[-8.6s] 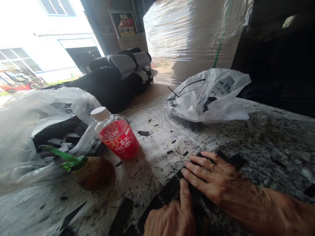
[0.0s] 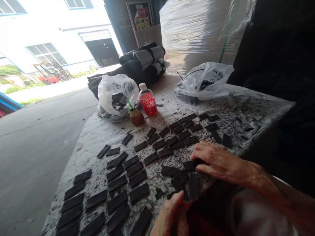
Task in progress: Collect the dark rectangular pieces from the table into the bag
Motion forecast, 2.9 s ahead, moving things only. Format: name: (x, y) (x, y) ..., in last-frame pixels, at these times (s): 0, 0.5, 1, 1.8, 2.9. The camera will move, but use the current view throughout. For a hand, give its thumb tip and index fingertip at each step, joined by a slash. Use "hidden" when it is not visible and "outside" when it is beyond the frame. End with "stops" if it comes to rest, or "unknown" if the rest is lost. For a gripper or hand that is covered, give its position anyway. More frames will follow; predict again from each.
handful of dark rectangular pieces: (186, 176) (186, 181) (186, 181) (184, 181) (177, 183)
right hand: (199, 165)/(193, 164) (201, 170)/(197, 166) (198, 173)/(195, 172) (192, 169)/(194, 168) (179, 179)/(175, 175)

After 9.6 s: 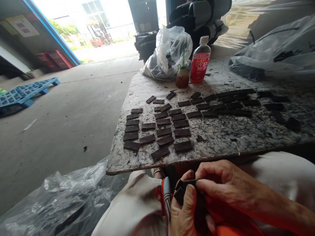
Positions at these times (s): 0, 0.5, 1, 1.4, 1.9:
handful of dark rectangular pieces: (190, 197) (194, 197) (189, 207) (188, 216) (183, 223)
right hand: (195, 182)/(198, 194) (204, 165)/(201, 163) (204, 198)/(187, 190) (202, 208)/(189, 208) (195, 216)/(193, 217)

